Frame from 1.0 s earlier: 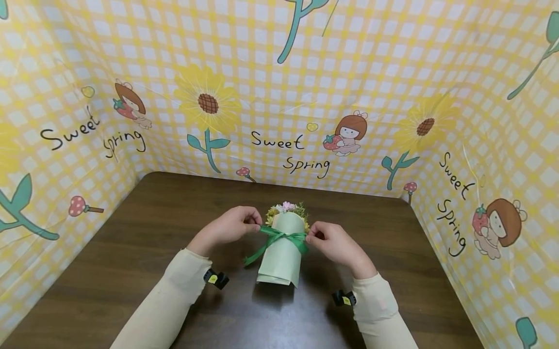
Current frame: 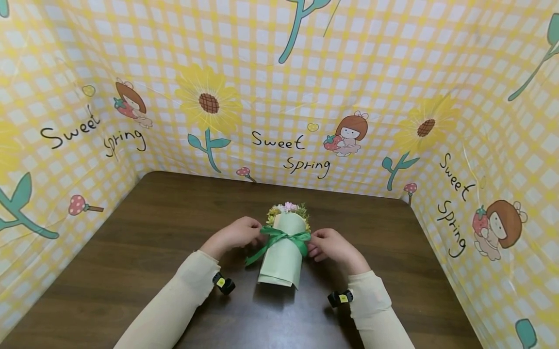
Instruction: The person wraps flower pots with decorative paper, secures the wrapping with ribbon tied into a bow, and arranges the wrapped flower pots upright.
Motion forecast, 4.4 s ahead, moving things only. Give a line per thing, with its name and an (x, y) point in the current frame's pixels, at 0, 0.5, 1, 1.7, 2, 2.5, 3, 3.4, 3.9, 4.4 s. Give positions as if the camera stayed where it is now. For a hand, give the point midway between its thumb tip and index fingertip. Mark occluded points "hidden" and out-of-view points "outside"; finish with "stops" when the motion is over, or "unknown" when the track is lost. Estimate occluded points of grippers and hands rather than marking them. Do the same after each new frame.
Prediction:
flower pot wrapped in green paper with ribbon bow: (284, 245) (284, 245) (284, 243) (290, 222) (291, 223) (289, 225) (289, 227) (288, 228) (287, 234) (287, 237)
left hand: (255, 233) (260, 239) (262, 237) (270, 216) (271, 218) (270, 220) (269, 224) (268, 228) (266, 235) (265, 237)
right hand: (298, 241) (290, 247) (288, 243) (292, 219) (290, 223) (289, 226) (288, 228) (287, 229) (285, 232) (283, 235)

